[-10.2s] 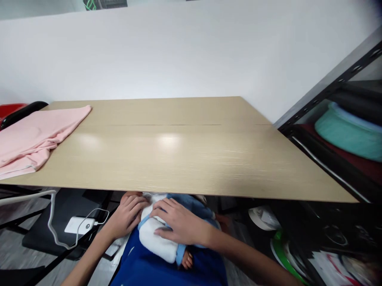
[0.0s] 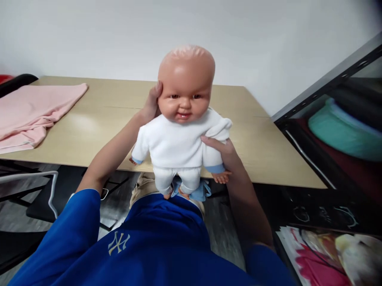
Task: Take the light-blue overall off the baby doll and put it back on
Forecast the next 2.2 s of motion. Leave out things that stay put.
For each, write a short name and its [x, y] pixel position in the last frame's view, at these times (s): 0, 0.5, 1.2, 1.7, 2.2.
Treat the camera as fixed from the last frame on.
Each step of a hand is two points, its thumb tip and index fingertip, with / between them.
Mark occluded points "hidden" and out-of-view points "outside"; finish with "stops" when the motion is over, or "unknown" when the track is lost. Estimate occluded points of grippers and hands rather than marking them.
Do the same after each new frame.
baby doll in white clothes: [179, 147] [175, 135] [174, 123] [174, 120] [174, 120]
left hand: [153, 75]/[186, 78] [165, 78]/[183, 87] [168, 84]/[180, 90] [172, 85]/[183, 91] [166, 80]/[181, 88]
right hand: [198, 136]/[199, 129] [192, 118]/[193, 127] [195, 119]/[194, 120] [197, 124]/[198, 124] [198, 124]/[198, 123]

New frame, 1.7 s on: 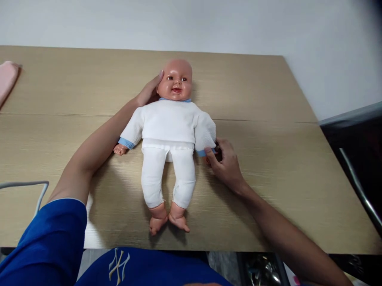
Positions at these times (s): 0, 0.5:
left hand: [163, 69]/[182, 81] [151, 60]/[178, 76]

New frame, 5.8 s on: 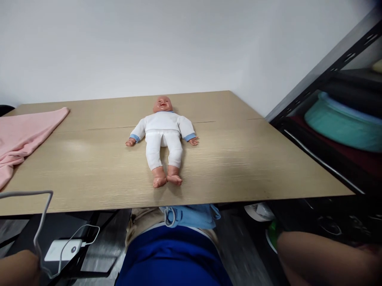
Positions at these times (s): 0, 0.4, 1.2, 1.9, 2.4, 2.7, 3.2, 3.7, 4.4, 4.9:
light-blue overall: [190, 216] [190, 216] [192, 234] [204, 229] [192, 202] [160, 193] [147, 203] [152, 202] [158, 149] [176, 145]

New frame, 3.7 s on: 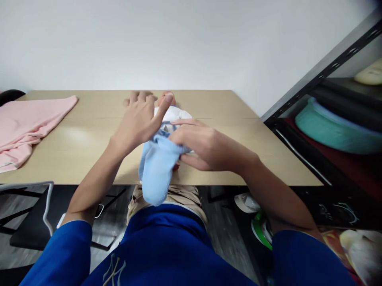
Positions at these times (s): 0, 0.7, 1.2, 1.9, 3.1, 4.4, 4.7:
light-blue overall: [159, 164] [164, 131] [178, 130] [175, 118] [166, 129] [165, 161] [165, 158]
left hand: [175, 94]/[175, 112] [153, 96]/[154, 106] [172, 108]/[164, 111] [172, 113]/[168, 118] [163, 142]/[163, 144] [159, 170]/[156, 153] [160, 168]/[155, 149]
right hand: [178, 150]/[172, 153] [184, 139]/[176, 134] unknown

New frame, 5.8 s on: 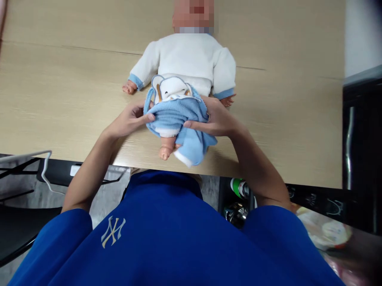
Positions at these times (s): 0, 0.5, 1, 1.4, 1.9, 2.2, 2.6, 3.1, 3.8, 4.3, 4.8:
light-blue overall: [178, 119] [182, 123] [187, 130] [202, 129] [204, 135] [199, 138] [202, 132] [203, 139] [197, 149] [201, 145] [203, 135]
left hand: [157, 117]/[155, 117] [155, 101]/[154, 101] [192, 116]/[188, 107] [198, 133]/[194, 118] [190, 143]/[194, 136] [180, 146]/[187, 135] [193, 140]/[192, 131] [201, 148]/[189, 142] [188, 158]/[195, 144] [186, 142]/[194, 130] [193, 136]/[200, 124]
right hand: [181, 130]/[181, 107] [207, 123]/[199, 117] [202, 128]/[198, 114] [216, 124]/[208, 130] unknown

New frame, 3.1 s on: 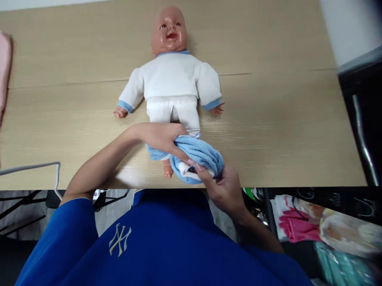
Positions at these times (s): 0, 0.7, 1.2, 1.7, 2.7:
light-blue overall: [196, 156] [194, 164] [199, 158] [196, 150] [185, 139]
left hand: [194, 169]/[182, 160] [185, 176]/[191, 159] [182, 157]/[189, 144] [186, 154]/[192, 141] [173, 148]/[163, 131]
right hand: [192, 164]/[194, 157] [194, 171]/[197, 170] [202, 165]/[204, 161] [200, 158]/[208, 147] [203, 121]/[205, 121]

